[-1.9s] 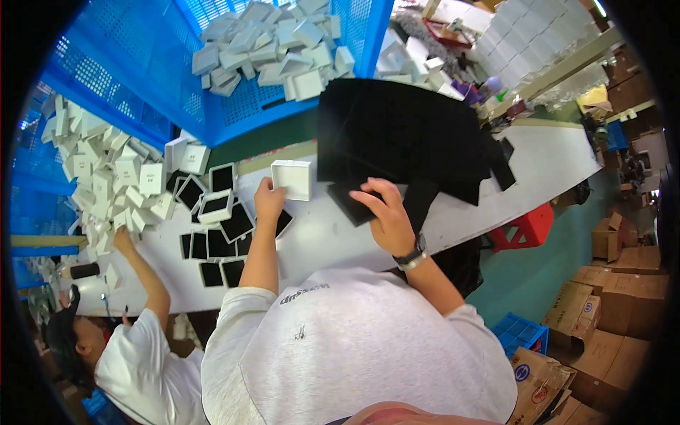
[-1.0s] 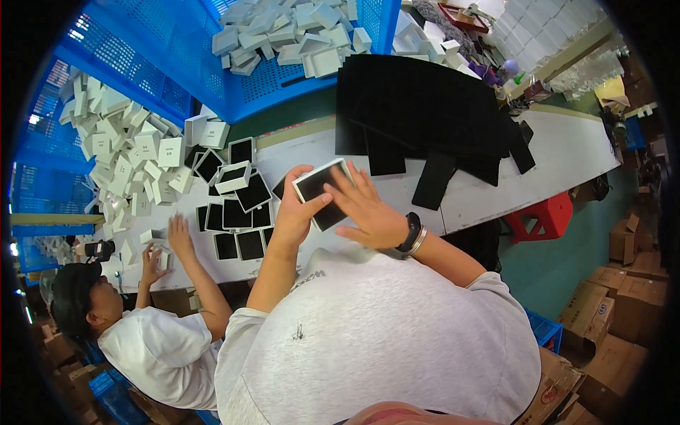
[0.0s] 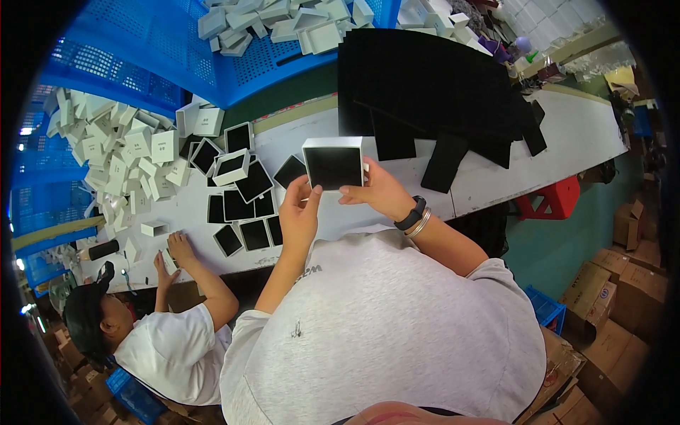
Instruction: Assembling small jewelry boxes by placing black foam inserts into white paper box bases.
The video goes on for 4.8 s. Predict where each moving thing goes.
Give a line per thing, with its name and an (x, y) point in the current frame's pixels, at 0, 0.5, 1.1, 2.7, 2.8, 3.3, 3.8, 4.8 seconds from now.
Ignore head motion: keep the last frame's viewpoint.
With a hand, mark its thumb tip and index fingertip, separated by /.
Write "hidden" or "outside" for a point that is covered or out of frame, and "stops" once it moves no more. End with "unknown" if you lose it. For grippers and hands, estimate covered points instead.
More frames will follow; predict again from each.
white paper box base: (334, 163) (318, 170) (200, 184) hidden hidden hidden hidden hidden
black foam insert: (334, 168) (318, 172) (200, 184) hidden hidden hidden hidden hidden
white paper box base: (322, 38) (322, 38) (322, 38) (293, 163) (305, 178) (324, 210) (313, 195) hidden
black foam insert: hidden hidden hidden (305, 163) (314, 180) (330, 209) (315, 193) hidden
black foam insert: hidden hidden hidden hidden hidden hidden (370, 239) (372, 195)
left hand: (319, 192)/(309, 175) (304, 170)/(298, 160) (189, 182)/(183, 190) (299, 167)/(272, 141) (304, 183)/(285, 153) (321, 217)/(310, 181) (325, 212)/(284, 174) (228, 114)/(213, 109)
right hand: (343, 188)/(347, 168) (332, 186)/(329, 167) (391, 119)/(406, 81) (402, 155)/(382, 141) (409, 159)/(403, 135) (352, 209)/(354, 189) (369, 216)/(352, 191) (384, 208)/(383, 196)

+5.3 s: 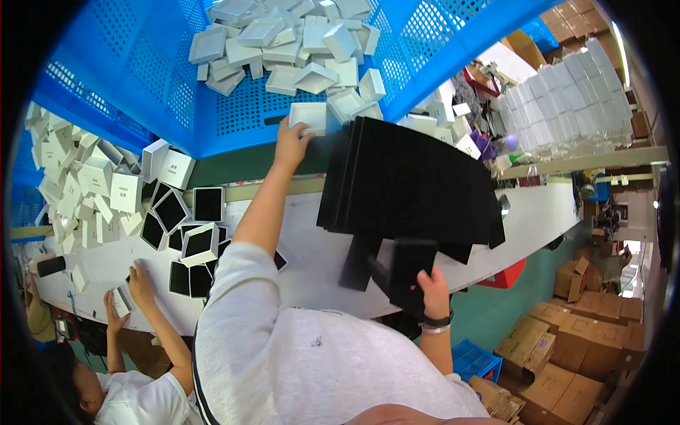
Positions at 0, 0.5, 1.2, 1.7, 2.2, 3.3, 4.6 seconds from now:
white paper box base: (308, 118) (294, 267) (329, 301) (315, 303) (306, 302) hidden hidden
black foam insert: (411, 271) (326, 263) (327, 305) (314, 307) (303, 298) hidden hidden
white paper box base: hidden (322, 82) (322, 82) (322, 82) (322, 82) (319, 81) (349, 338)
black foam insert: hidden hidden hidden hidden hidden (378, 303) (354, 333)
left hand: (309, 142)/(304, 131) (313, 289)/(301, 290) (309, 304)/(299, 272) (305, 295)/(292, 280) (307, 304)/(286, 273) (309, 81)/(302, 67) (345, 330)/(344, 304)
right hand: (413, 271)/(412, 259) (340, 269)/(341, 262) (352, 301)/(344, 292) (331, 305)/(340, 296) (327, 314)/(340, 305) (384, 313)/(381, 295) (388, 337)/(377, 341)

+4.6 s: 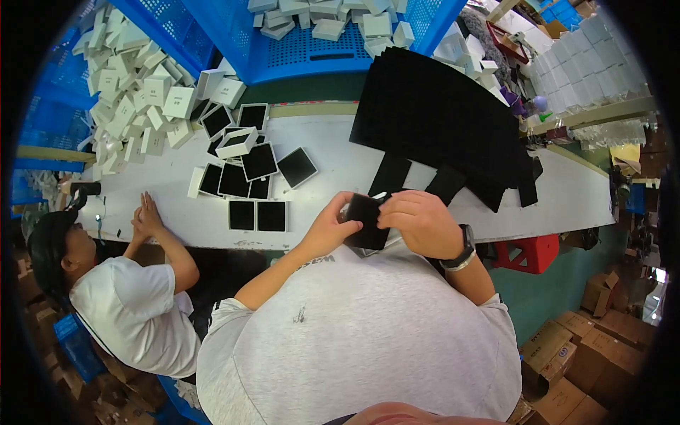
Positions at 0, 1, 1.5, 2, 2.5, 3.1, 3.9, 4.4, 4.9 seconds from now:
white paper box base: (361, 225) (375, 236) (379, 208) (334, 150) hidden hidden hidden hidden hidden
black foam insert: (367, 221) (371, 234) (344, 227) (308, 186) hidden hidden hidden hidden hidden
white paper box base: (328, 30) (328, 30) (328, 30) (328, 30) (328, 30) (346, 90) (368, 151) (338, 159) (323, 154)
black foam insert: hidden hidden hidden hidden (406, 235) (363, 90) (367, 155) (336, 170) (321, 163)
left hand: (359, 226)/(362, 197) (362, 222)/(366, 207) (343, 209)/(339, 201) (300, 179)/(293, 164) (312, 48)/(310, 28) (342, 123)/(340, 110) (361, 186)/(332, 155) (324, 152)/(313, 137) (319, 146)/(305, 134)
right hand: (401, 220)/(389, 220) (379, 227)/(390, 213) (353, 221)/(363, 220) (352, 200)/(351, 199) (410, 234)/(407, 223) (386, 109)/(372, 88) (370, 158)/(389, 127) (349, 179)/(358, 142) (335, 176)/(338, 163)

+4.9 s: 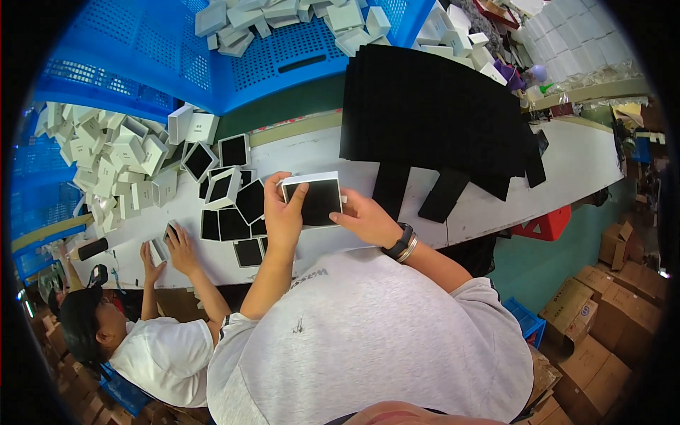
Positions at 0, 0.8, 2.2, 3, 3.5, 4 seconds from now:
white paper box base: (352, 41) (352, 41) (322, 223) (352, 253) (351, 228) (350, 228)
black foam insert: (390, 190) (382, 200) (318, 215) (353, 263) (350, 231) (350, 232)
black foam insert: hidden hidden (398, 213) (397, 272) (397, 266) (392, 269)
left hand: (307, 186)/(289, 174) (336, 49)/(324, 35) (315, 205)/(309, 191) (345, 243)/(342, 230) (329, 236)/(322, 211) (336, 226)/(322, 203)
right hand: (330, 216)/(332, 196) (384, 213)/(397, 185) (396, 239)/(388, 231) (363, 253)/(356, 223) (360, 248)/(361, 216) (358, 245)/(364, 223)

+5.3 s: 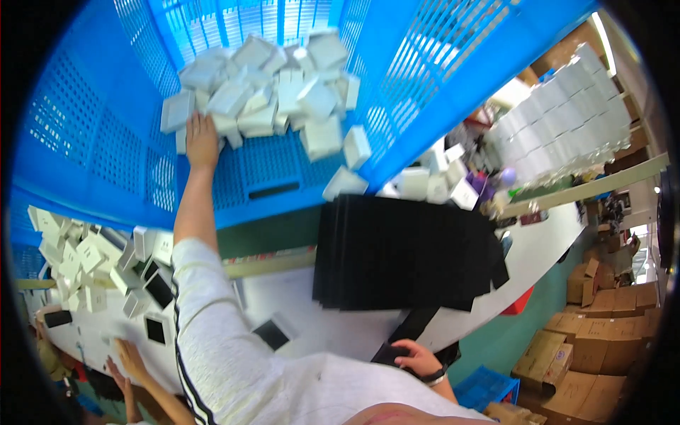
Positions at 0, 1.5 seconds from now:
black foam insert: (390, 356) (345, 355)
left hand: (208, 134)/(203, 117) (334, 386)/(326, 356)
right hand: (395, 361)/(391, 345) (346, 365)/(360, 329)

